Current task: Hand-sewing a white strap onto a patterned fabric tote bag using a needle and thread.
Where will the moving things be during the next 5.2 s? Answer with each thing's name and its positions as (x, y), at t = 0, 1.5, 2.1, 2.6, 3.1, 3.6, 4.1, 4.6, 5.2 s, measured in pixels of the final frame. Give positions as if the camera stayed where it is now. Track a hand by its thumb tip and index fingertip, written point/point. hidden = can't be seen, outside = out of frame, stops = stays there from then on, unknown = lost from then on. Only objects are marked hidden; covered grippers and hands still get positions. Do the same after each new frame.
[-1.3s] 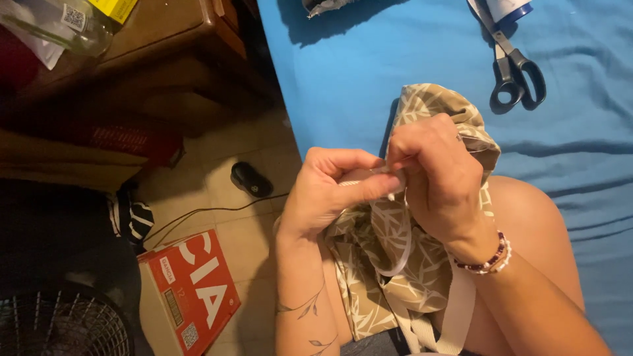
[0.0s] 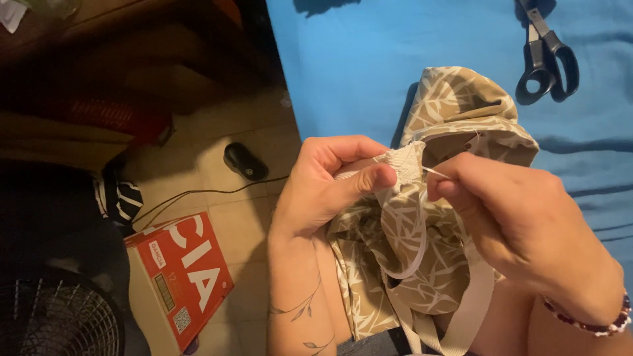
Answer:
white woven strap: (401, 166) (402, 165) (402, 163) (391, 157) (385, 155) (366, 162) (392, 173) (396, 176) (402, 180)
sewing needle with white thread: (435, 173) (415, 175) (412, 177) (402, 167) (407, 155) hidden hidden hidden (405, 165)
left hand: (392, 170)/(399, 170) (393, 174)/(399, 172) (394, 173)/(400, 171) (396, 181)/(392, 160) (373, 155)/(399, 150) (387, 154)/(384, 156) (385, 163)/(386, 160) (389, 163)/(389, 167) (396, 168)/(395, 169)
right hand: (450, 187)/(441, 196) (433, 172)/(450, 173) (425, 188)/(429, 184) (418, 185)/(413, 175) (420, 152)/(423, 152) (399, 199)/(417, 124) (415, 176)/(398, 138) (412, 187)/(396, 147) (424, 162)/(410, 166)

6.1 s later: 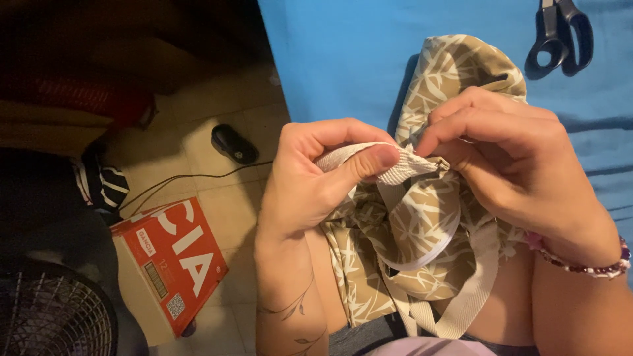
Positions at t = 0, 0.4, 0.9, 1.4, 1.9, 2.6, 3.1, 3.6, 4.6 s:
white woven strap: (404, 166) (408, 169) (411, 166) (409, 158) (410, 157) (411, 160) (399, 166) (422, 159) (444, 171)
sewing needle with white thread: (413, 150) (419, 151) (419, 165) (419, 181) (415, 185) (414, 182) (407, 170) hidden hidden
left hand: (398, 154)/(396, 151) (404, 155)/(401, 153) (402, 149)/(402, 151) (398, 147)/(399, 145) (399, 151)/(399, 150) (402, 155)/(401, 154) (371, 182)/(382, 163) (411, 172)/(406, 152) (425, 168)/(428, 157)
right hand: (438, 143)/(424, 154) (446, 149)/(427, 156) (421, 176)/(433, 139) (482, 173)/(473, 174) (422, 209)/(425, 207) (422, 204)/(424, 209) (409, 184)/(413, 183) (438, 163)/(447, 164) (446, 173)/(449, 161)

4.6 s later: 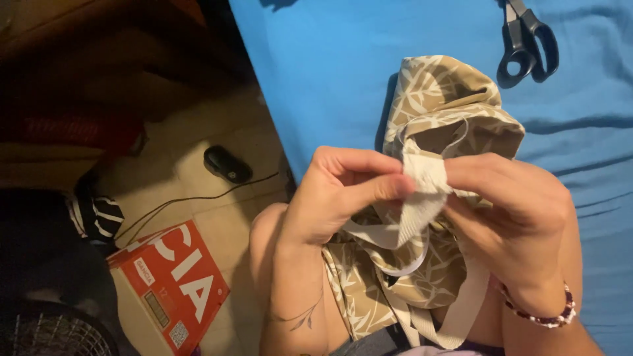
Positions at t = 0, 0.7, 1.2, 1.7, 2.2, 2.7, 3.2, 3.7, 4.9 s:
beige leaf-patterned tote bag: (420, 213) (436, 172) (439, 173) (439, 173) (438, 173) (438, 173) (439, 173) (437, 174) (454, 251)
white woven strap: (425, 186) (455, 208) (454, 209) (454, 210) (455, 210) (454, 210) (451, 208) (451, 208) (449, 227)
left hand: (407, 185)/(409, 174) (438, 224)/(437, 206) (436, 224)/(436, 206) (438, 223)/(436, 209) (441, 222)/(437, 208) (439, 222)/(434, 207) (434, 220)/(432, 202) (436, 219)/(434, 205) (448, 213)/(437, 210)
right hand: (427, 188)/(429, 177) (453, 223)/(461, 215) (453, 227)/(460, 220) (450, 228)/(461, 219) (456, 216)/(467, 206) (463, 223)/(493, 207) (456, 223)/(465, 215) (455, 223)/(464, 212) unknown

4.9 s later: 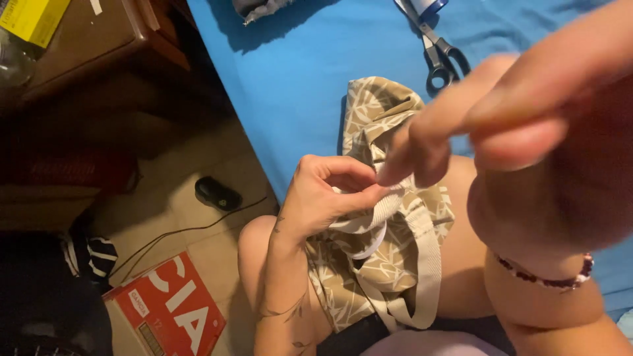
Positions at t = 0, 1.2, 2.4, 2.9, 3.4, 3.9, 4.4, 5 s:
beige leaf-patterned tote bag: (396, 220) (384, 205) (387, 200) (389, 192) (393, 191) (397, 191) (396, 194) (389, 196)
white woven strap: (390, 201) (385, 179) (374, 149) (360, 154) (349, 153) (368, 153) (373, 155) (372, 162)
sewing needle with white thread: (470, 124) (386, 154) (392, 160) (563, 39) (580, 29) (574, 55) (587, 32) (391, 148)
left hand: (387, 190)/(379, 189) (380, 186)/(373, 184) (385, 163)/(383, 153) (355, 163)/(355, 167) (333, 155)/(334, 156) (361, 161)/(358, 159) (377, 177)/(362, 142) (375, 175)/(353, 157)
right hand: (532, 153)/(505, 169) (406, 139)/(397, 157) (402, 142)/(402, 156) (536, 45)/(529, 59) (538, 48)/(572, 27) (577, 49)/(587, 64) (573, 47)/(564, 72) (399, 138)/(402, 143)

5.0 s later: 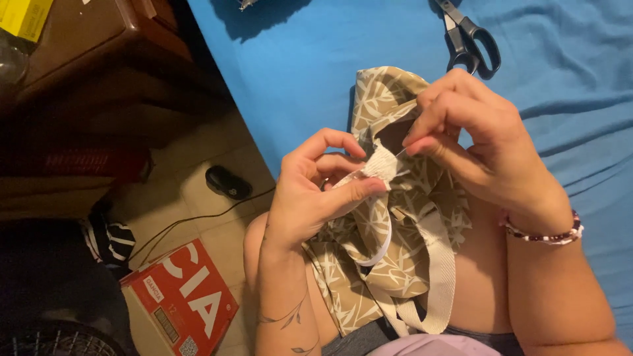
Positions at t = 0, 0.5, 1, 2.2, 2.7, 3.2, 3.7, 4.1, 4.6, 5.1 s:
beige leaf-patterned tote bag: (398, 206) (398, 208) (400, 207) (382, 225) (397, 250) (389, 236) (366, 206) (360, 171) (369, 174) (368, 177)
white woven strap: (380, 166) (385, 171) (388, 187) (384, 170) (313, 178) (312, 177) (324, 169) (323, 177) (343, 191) (348, 193)
sewing needle with white thread: (402, 151) (433, 119) (472, 101) (391, 166) (509, 60) outside (335, 152) (339, 201) (358, 208) (359, 213)
left hand: (382, 182)/(359, 160) (388, 188)/(363, 166) (391, 203)/(388, 185) (387, 185)/(385, 174) (322, 175)/(328, 179) (315, 205)/(313, 178) (319, 167)/(326, 170) (307, 178)/(327, 179) (330, 200)/(330, 192) (335, 204)/(334, 192)
right hand: (411, 141)/(414, 146) (446, 107)/(449, 109) (486, 92)/(484, 102) (408, 164)/(410, 165) (550, 40)/(530, 62) outside (356, 162)/(346, 156) (351, 207)/(358, 212) (368, 216)/(371, 224) (368, 221)/(374, 232)

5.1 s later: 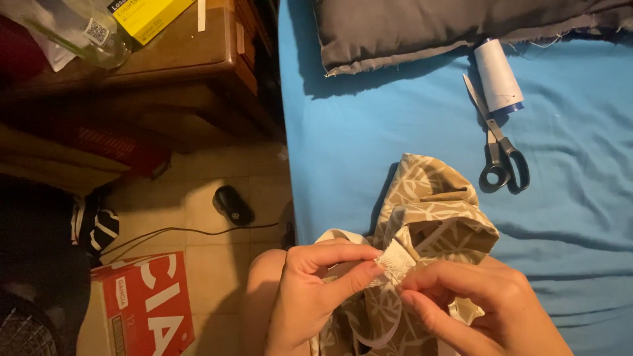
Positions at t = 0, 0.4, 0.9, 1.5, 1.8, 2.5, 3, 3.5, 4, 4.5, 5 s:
beige leaf-patterned tote bag: (417, 252) (418, 252) (417, 253) (415, 256) (416, 254) (415, 250) (409, 273) (406, 273) (400, 277) (413, 256) (410, 260)
white woven strap: (395, 262) (394, 263) (393, 264) (394, 264) (393, 263) (384, 258) (366, 263) (363, 241) (354, 255) (376, 261) (375, 265)
sewing needle with white thread: (398, 284) (395, 285) (396, 287) (392, 284) (391, 282) (384, 270) (383, 258) hidden hidden hidden hidden
left hand: (380, 268)/(381, 257) (379, 271)/(379, 259) (378, 270)/(379, 260) (379, 272)/(379, 260) (379, 272)/(379, 261) (370, 265)/(374, 266) (379, 267)/(371, 255) (375, 254)/(374, 248) (348, 260)/(362, 242) (349, 265)/(351, 260) (382, 306)/(358, 276)
right hand: (407, 295)/(409, 308) (405, 294)/(404, 306) (405, 295)/(407, 308) (403, 293)/(400, 304) (404, 289)/(399, 302) (396, 279)/(393, 288) (390, 260)/(391, 260) (410, 235)/(397, 224) (392, 240)/(378, 215) (404, 263)/(417, 266) (405, 248)/(425, 265)

